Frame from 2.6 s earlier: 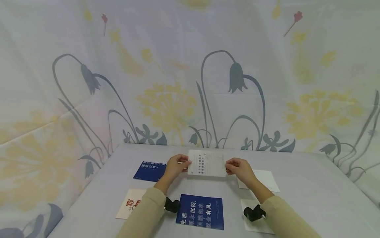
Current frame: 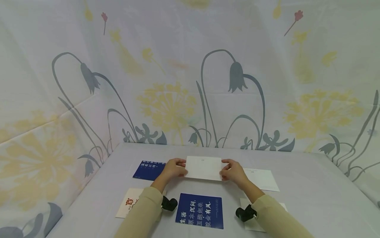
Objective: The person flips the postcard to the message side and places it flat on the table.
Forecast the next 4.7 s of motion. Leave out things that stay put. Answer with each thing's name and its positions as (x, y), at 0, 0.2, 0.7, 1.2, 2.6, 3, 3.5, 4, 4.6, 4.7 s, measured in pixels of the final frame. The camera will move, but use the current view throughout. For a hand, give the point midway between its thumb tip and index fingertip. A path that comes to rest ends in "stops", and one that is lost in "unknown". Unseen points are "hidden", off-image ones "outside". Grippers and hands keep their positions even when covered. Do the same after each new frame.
left hand: (188, 167) (189, 169) (188, 172) (188, 172) (186, 167) (186, 170) (187, 179) (186, 197) (183, 211) (183, 212)
right hand: (222, 167) (222, 169) (221, 172) (221, 173) (219, 169) (216, 172) (213, 183) (216, 200) (216, 215) (217, 215)

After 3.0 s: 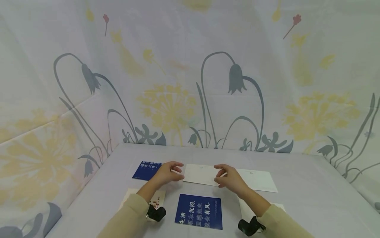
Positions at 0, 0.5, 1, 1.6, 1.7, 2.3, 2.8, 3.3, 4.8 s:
blue postcard with large lettering: (199, 212) (199, 212) (199, 212) (199, 211) (200, 211) (200, 211) (200, 210) (200, 203) (199, 190)
left hand: (185, 171) (186, 180) (185, 198) (182, 212) (182, 212) (183, 212) (184, 209) (184, 199) (179, 188)
right hand: (216, 172) (213, 184) (216, 200) (215, 216) (216, 216) (215, 216) (216, 211) (220, 200) (223, 192)

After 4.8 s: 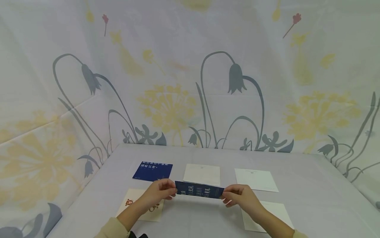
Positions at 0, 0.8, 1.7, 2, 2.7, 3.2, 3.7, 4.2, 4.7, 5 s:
blue postcard with large lettering: (199, 190) (199, 198) (200, 201) (200, 205) (200, 209) stops
left hand: (179, 188) (179, 192) (181, 191) (182, 197) (182, 202) (182, 202) (182, 201) (179, 194) (172, 183) (168, 179)
right hand: (223, 192) (222, 197) (222, 197) (222, 202) (223, 206) (223, 207) (223, 206) (218, 199) (208, 192) (201, 189)

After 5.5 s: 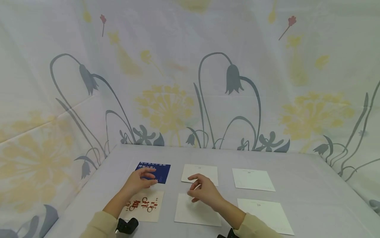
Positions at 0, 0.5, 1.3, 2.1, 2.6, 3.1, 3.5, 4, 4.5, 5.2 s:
blue postcard with small lettering: (151, 173) (151, 173) (151, 173) (152, 172) (151, 174) (150, 173) (151, 170) (152, 164) stops
left hand: (159, 175) (154, 171) (146, 171) (145, 174) (144, 176) (144, 173) (144, 167) (142, 162) (139, 158) (136, 160)
right hand: (189, 185) (180, 180) (168, 175) (165, 177) (166, 179) (168, 173) (170, 168) (173, 162) stops

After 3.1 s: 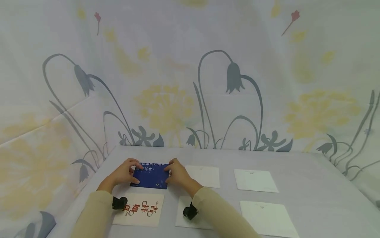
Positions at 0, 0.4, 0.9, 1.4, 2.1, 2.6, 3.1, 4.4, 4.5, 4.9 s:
blue postcard with small lettering: (150, 176) (150, 172) (151, 166) (151, 164) (150, 164) (148, 165) (150, 167) (151, 175) stops
left hand: (144, 175) (143, 169) (141, 164) (138, 160) (135, 162) (136, 161) (137, 166) (136, 174) (136, 173) (134, 172)
right hand: (168, 175) (170, 170) (172, 163) (171, 162) (170, 162) (169, 165) (170, 168) (169, 173) (169, 172) (165, 172)

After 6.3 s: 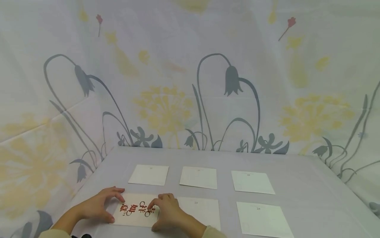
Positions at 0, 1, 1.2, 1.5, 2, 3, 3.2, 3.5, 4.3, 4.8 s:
cream postcard with red lettering: (136, 210) (137, 207) (135, 206) (134, 202) (135, 194) (134, 187) (131, 189) (131, 191) (133, 195) (134, 201)
left hand: (121, 211) (123, 209) (124, 206) (122, 196) (119, 187) (117, 187) (117, 188) (116, 187) (118, 190) (120, 197)
right hand: (152, 218) (155, 208) (155, 205) (155, 199) (158, 190) (158, 187) (157, 188) (158, 189) (158, 190) (159, 197)

